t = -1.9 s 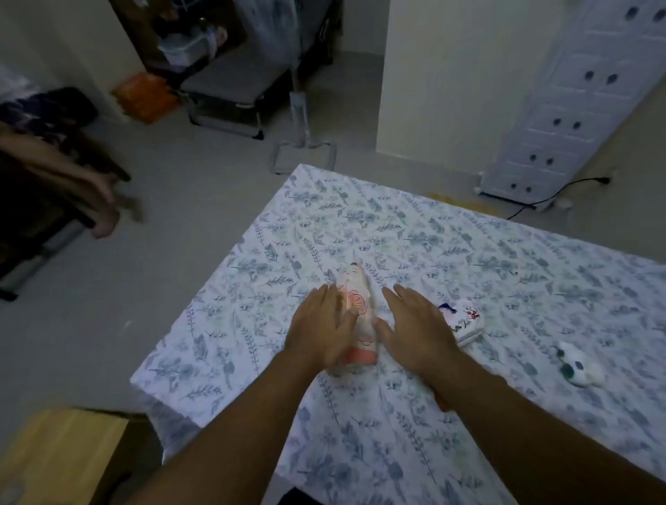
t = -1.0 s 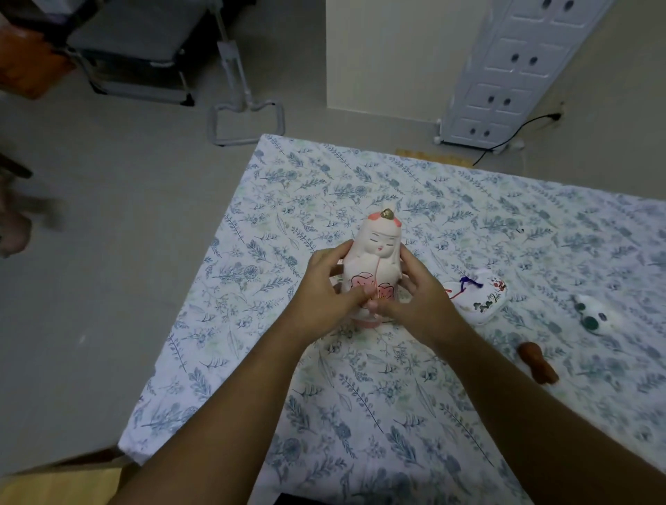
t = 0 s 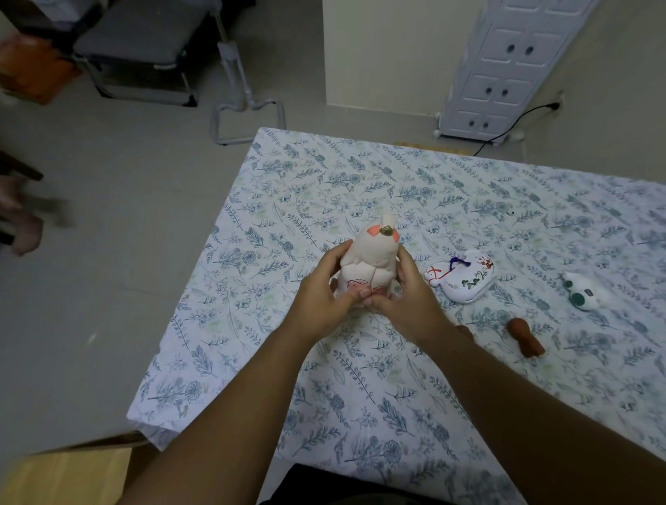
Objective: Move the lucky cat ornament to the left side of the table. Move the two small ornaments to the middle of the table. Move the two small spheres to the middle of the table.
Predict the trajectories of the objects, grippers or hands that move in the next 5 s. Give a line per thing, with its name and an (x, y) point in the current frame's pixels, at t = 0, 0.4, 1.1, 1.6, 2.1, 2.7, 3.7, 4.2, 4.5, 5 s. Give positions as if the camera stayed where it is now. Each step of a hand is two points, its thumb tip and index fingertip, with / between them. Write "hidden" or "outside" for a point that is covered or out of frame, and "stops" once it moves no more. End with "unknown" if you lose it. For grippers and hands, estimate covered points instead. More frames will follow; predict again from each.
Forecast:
white ornament with purple ribbon: (465, 276) (465, 276) (465, 276) (465, 276) (489, 282) (477, 262) (480, 265) (474, 265) stops
small white ornament with green spots: (585, 292) (585, 292) (585, 292) (585, 292) (551, 290) (525, 278) (510, 274) (512, 279) stops
small brown round-headed wooden piece: (464, 332) (464, 332) (464, 332) (464, 332) (464, 332) (464, 332) (464, 332) (467, 344) (478, 344) (495, 343)
left hand: (368, 290)/(354, 246) (369, 289)/(353, 245) (504, 313)/(488, 273) (496, 279)/(460, 251) (520, 303)/(488, 252) (490, 282)/(487, 246) (492, 290)/(494, 234) (481, 338)/(454, 317) (482, 348)/(469, 336) (502, 359)/(508, 336)
right hand: (362, 304)/(379, 243) (364, 302)/(376, 246) (520, 295)/(533, 264) (582, 298)/(594, 272) (546, 306)/(547, 271) (513, 293)/(523, 261) (499, 287)/(511, 248) (513, 335)/(523, 309) (516, 347)/(517, 322) (526, 355)/(523, 323)

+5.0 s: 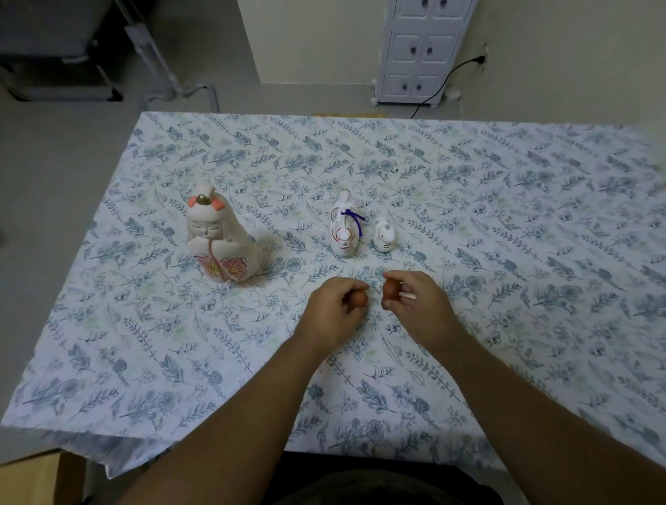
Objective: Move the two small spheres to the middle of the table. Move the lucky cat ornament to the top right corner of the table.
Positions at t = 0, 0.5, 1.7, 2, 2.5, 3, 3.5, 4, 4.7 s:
large white and pink ceramic figurine (lucky cat): (221, 238) (221, 238) (221, 238) (221, 238) (226, 234) (263, 185) (560, 210) outside outside
small brown round-headed wooden piece: (390, 292) (390, 302) hidden hidden (384, 306) stops
left hand: (362, 312)/(368, 290) (357, 313)/(367, 287) (334, 300)/(324, 262) (263, 285)/(244, 249) (212, 252)/(189, 215) (231, 205)/(205, 149) (591, 225)/(624, 167) outside outside
right hand: (390, 306)/(386, 276) (389, 316)/(384, 289) (357, 296)/(360, 263) (291, 281)/(297, 246) (209, 268)/(217, 223) (242, 222)/(259, 164) (559, 241)/(627, 192) outside outside

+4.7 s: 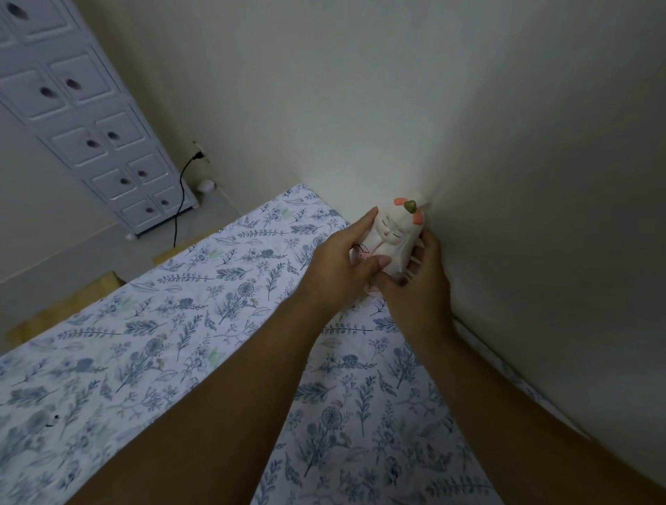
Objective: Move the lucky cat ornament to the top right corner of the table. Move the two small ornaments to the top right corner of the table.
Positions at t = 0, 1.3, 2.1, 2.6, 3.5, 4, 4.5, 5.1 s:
large white and pink ceramic figurine (lucky cat): (391, 239) (373, 237) stops
white ornament with purple ribbon: outside outside outside outside (391, 326) (410, 303) (406, 311) (405, 311)
small white ornament with green spots: outside outside outside outside (431, 348) (434, 336) (426, 345) (426, 350)
left hand: (382, 259)/(370, 208) (282, 340)/(255, 290) outside outside (391, 351)/(394, 330) (407, 328)/(408, 299) (406, 338)/(404, 307) (400, 345)/(394, 303)
right hand: (368, 263)/(407, 225) (307, 343)/(339, 287) outside outside (425, 359)/(434, 331) (426, 353)/(435, 326) (416, 364)/(429, 338) (402, 370)/(428, 329)

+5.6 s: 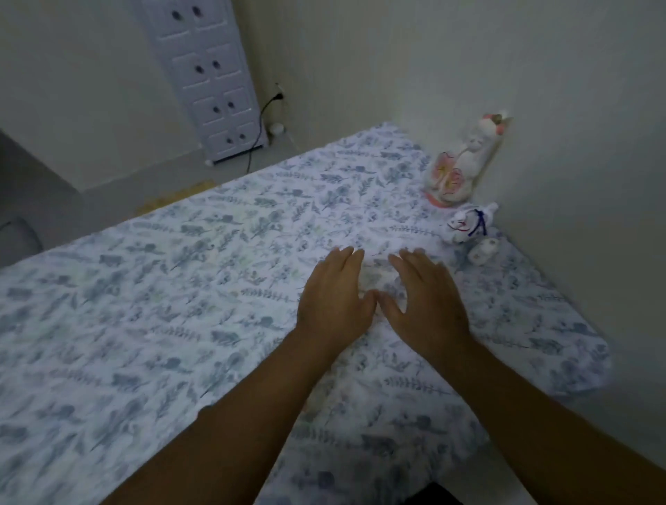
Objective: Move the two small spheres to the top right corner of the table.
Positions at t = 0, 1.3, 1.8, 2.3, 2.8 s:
small brown round-headed wooden piece: hidden (350, 337) (525, 270) stops
small brown round-headed wooden piece: hidden (403, 326) (547, 290) (541, 287) (540, 288)
left hand: (374, 290)/(355, 249) (358, 346)/(359, 337) (518, 275)/(523, 270) (521, 273)/(533, 262) (521, 275)/(537, 261)
right hand: (380, 294)/(393, 258) (399, 330)/(402, 310) (539, 289)/(545, 276) (539, 282)/(540, 272) (537, 284)/(537, 275)

